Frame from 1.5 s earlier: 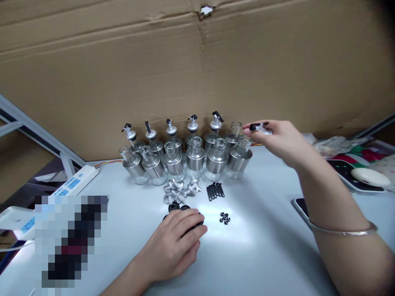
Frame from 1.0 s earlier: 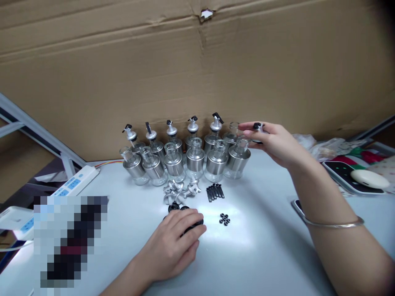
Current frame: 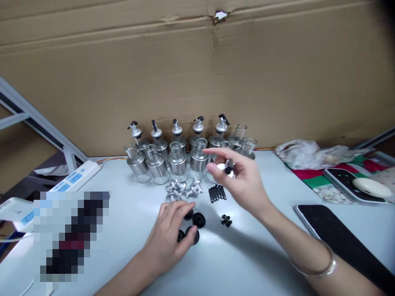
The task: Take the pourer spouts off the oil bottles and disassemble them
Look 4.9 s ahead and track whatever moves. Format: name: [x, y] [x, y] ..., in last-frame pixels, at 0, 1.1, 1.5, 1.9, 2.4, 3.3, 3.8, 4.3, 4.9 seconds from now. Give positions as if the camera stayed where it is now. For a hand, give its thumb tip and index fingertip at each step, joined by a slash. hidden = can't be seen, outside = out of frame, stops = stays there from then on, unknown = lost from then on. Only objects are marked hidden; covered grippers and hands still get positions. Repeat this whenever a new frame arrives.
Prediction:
silver pourer spout body: [229, 169] [182, 202] [180, 217] [179, 227] stops
black pourer flip lever: [229, 169] [188, 198] [202, 195] [211, 193] [222, 191] [233, 196] [228, 192] [222, 192] hidden
left hand: [190, 225]/[196, 207] [171, 209]/[179, 215] [183, 218]/[180, 223] [185, 219]/[179, 227] [188, 219]/[180, 225] [189, 221]/[180, 226] stops
right hand: [205, 164]/[203, 154] [178, 210]/[188, 199] [174, 218]/[181, 214] [176, 213]/[184, 216] [230, 188]/[229, 195] [240, 192]/[233, 196] [240, 192]/[234, 196] [235, 193]/[232, 202] [229, 193]/[211, 196]

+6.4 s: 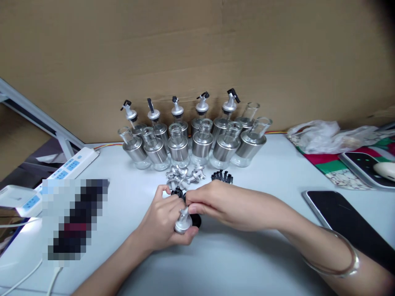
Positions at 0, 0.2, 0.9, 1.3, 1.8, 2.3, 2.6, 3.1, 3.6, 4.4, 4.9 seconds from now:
silver pourer spout body: [183, 221] [182, 212] [178, 203] stops
small black spout cap: hidden hidden [226, 198] [228, 197] [226, 202] [225, 210] [222, 206] hidden hidden hidden [215, 191]
left hand: [195, 221]/[189, 219] [193, 210]/[186, 208] [183, 199]/[186, 197] stops
right hand: [187, 211]/[201, 223] [184, 197]/[205, 210] [225, 200]/[227, 198] [233, 196]/[225, 199] [230, 198]/[225, 205] [224, 205]/[226, 215] [238, 216]/[228, 209] [229, 213]/[224, 213] [228, 213]/[221, 204] [223, 211]/[213, 204] [230, 194]/[209, 191]

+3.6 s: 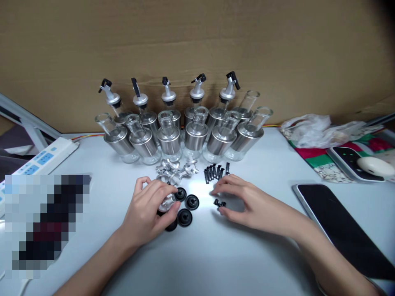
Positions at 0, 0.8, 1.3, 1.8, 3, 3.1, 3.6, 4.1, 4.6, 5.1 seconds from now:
black pourer flip lever: [228, 168] [228, 168] [228, 168] [228, 168] [228, 168] [228, 168] [226, 172] [233, 183] [225, 176] [224, 175]
small black spout cap: hidden hidden [207, 186] [213, 192] [218, 206] hidden hidden hidden hidden hidden
right hand: [220, 210]/[213, 200] [215, 207]/[205, 200] [223, 190]/[202, 186] [214, 192]/[208, 191] [216, 200]/[217, 207] [220, 190]/[220, 197] [230, 178]/[231, 180] [240, 178]/[232, 183] [223, 178]/[222, 175] [222, 173]/[222, 174]

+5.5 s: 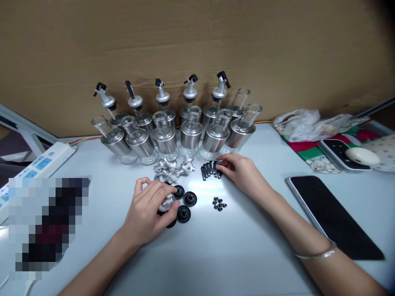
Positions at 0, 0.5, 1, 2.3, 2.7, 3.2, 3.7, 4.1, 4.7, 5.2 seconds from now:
silver pourer spout body: [167, 202] [167, 203] [167, 203] [167, 204] [168, 204] [168, 204] [169, 205] [169, 205] [180, 215] [194, 215]
black ribbed pourer stopper: hidden hidden hidden hidden hidden hidden hidden hidden [170, 221] [186, 224]
left hand: [174, 196]/[177, 194] [175, 197]/[178, 194] [174, 197]/[177, 195] [174, 198]/[178, 195] [175, 198]/[178, 196] [175, 197]/[178, 195] [176, 198]/[180, 196] [175, 200]/[179, 196] [192, 218]/[182, 210] [194, 229]/[196, 211]
right hand: [218, 166]/[216, 163] [210, 168]/[206, 161] [213, 170]/[210, 168] [217, 170]/[212, 169] [216, 169]/[213, 166] [205, 189]/[195, 176] [204, 190]/[197, 177] [227, 178]/[214, 177] [201, 202]/[195, 202] [199, 201]/[201, 217]

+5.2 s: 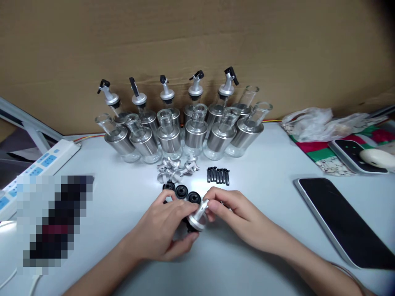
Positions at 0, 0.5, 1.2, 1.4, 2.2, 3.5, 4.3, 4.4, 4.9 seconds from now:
silver pourer spout body: [198, 217] [199, 205] [196, 212] [199, 208] [200, 211] [191, 218] [186, 203] [166, 184] [167, 166]
black ribbed pourer stopper: [190, 225] [197, 218] [205, 210] [208, 204] [208, 209] [202, 220] [197, 206] [210, 206] [208, 190]
left hand: [199, 231]/[200, 213] [188, 215]/[197, 206] [186, 207]/[189, 208] [190, 210]/[193, 208] [201, 223]/[192, 212] [180, 215]/[176, 222] [171, 187]/[162, 212] [158, 175]/[154, 200] [167, 172]/[165, 153]
right hand: [204, 203]/[206, 219] [205, 214]/[201, 202] [203, 214]/[200, 204] [207, 207]/[204, 204] [202, 205]/[211, 218] [203, 227]/[206, 243] [210, 209]/[202, 211] [216, 205]/[208, 206] [217, 198]/[207, 195]

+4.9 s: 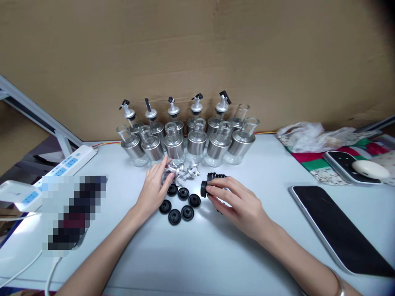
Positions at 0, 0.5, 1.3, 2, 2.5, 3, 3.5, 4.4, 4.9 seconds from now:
black ribbed pourer stopper: [206, 189] [199, 193] [176, 202] [177, 202] [178, 205] [178, 205] [178, 205] [178, 205] hidden
glass oil bottle with steel sleeve: [215, 127] [215, 127] [215, 127] [215, 127] [215, 127] [216, 124] hidden [226, 148] [232, 199]
assembled silver pourer with black lever: [223, 104] [223, 104] [223, 104] [223, 104] [223, 104] [222, 101] hidden [295, 71] hidden
left hand: [172, 174]/[171, 158] [174, 185]/[180, 185] [168, 187]/[171, 189] [170, 187]/[172, 195] [166, 183]/[172, 185] [171, 185]/[177, 187] [220, 131]/[223, 97] [222, 168]/[224, 131] [234, 221]/[259, 172]
right hand: [214, 196]/[205, 192] [206, 199]/[196, 194] [180, 204]/[174, 203] [179, 205]/[175, 206] [232, 104]/[228, 89] [219, 97]/[214, 104] unknown

